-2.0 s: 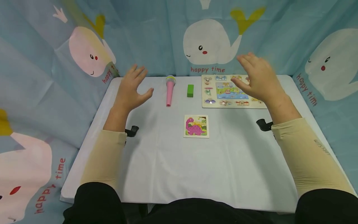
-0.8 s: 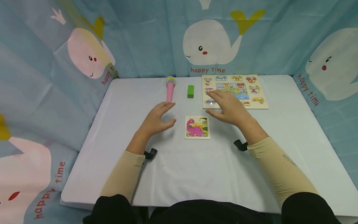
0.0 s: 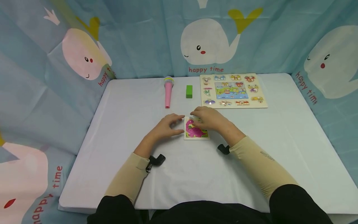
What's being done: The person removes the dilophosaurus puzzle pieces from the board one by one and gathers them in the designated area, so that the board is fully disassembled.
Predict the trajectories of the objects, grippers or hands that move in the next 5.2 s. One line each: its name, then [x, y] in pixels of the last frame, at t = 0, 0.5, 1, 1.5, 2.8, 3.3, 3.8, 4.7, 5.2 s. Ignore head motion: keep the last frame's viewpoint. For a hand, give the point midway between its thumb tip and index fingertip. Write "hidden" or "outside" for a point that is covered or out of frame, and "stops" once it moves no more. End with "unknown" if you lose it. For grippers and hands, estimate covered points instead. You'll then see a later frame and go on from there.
jigsaw piece with pink dinosaur head: [190, 121] [190, 121] [189, 121] [190, 121] [212, 115] [216, 119] [215, 121] hidden hidden
right hand: [188, 120] [188, 122] [187, 122] [188, 121] [212, 116] [215, 119] [213, 121] [206, 118] [195, 122]

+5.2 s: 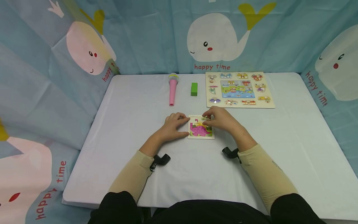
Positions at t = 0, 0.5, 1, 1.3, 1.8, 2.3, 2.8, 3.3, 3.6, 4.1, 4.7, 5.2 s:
white jigsaw piece with pink tab: [201, 120] [201, 120] [200, 119] [200, 119] [201, 119] [208, 115] [223, 112] [232, 114] [234, 117] [232, 120] stops
right hand: [200, 121] [199, 122] [199, 121] [199, 121] [199, 120] [208, 116] [223, 113] [233, 115] [234, 119] [232, 121] [227, 118] [215, 120]

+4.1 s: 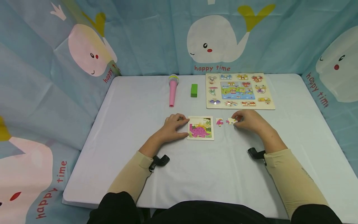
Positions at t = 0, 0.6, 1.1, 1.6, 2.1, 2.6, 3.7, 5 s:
jigsaw piece with dark green foliage: [207, 121] [207, 121] [207, 121] [207, 121] [207, 122] [206, 121] [225, 117] [245, 121]
right hand: [231, 122] [227, 119] [215, 121] [207, 124] [206, 123] [205, 123] [224, 117] [245, 121]

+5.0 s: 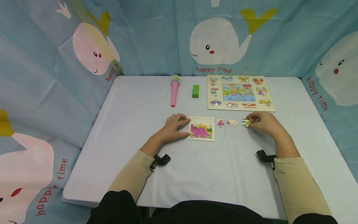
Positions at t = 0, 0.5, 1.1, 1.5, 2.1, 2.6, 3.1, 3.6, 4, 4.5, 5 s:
jigsaw piece with pink dinosaur neck: [195, 128] [195, 128] [195, 128] [195, 128] [195, 128] [195, 128] [195, 128] [194, 127] [194, 127] [197, 125] [205, 121]
right hand: [246, 123] [246, 123] [239, 119] [227, 119] [210, 120] [197, 123] [192, 129] [192, 129] [192, 128] [196, 126] [203, 123]

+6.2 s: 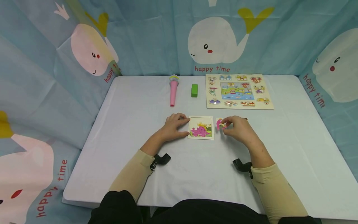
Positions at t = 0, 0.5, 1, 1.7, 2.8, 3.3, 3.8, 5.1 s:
pink and yellow jigsaw piece: [201, 128] [201, 128] [201, 128] [201, 128] [200, 126] [201, 125] [208, 123] [233, 129]
right hand: [221, 128] [220, 132] [220, 131] [207, 129] [197, 128] [199, 126] [207, 122] [232, 129]

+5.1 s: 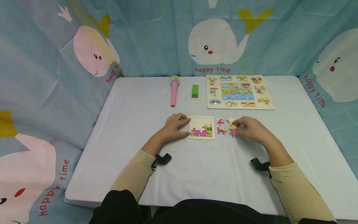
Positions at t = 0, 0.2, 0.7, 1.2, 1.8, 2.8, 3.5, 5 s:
green and yellow jigsaw piece: [208, 128] [208, 128] [208, 128] [208, 128] [208, 128] [208, 127] [208, 126] [233, 119]
right hand: [232, 129] [231, 131] [231, 130] [221, 127] [208, 128] [207, 128] [207, 128] [236, 120]

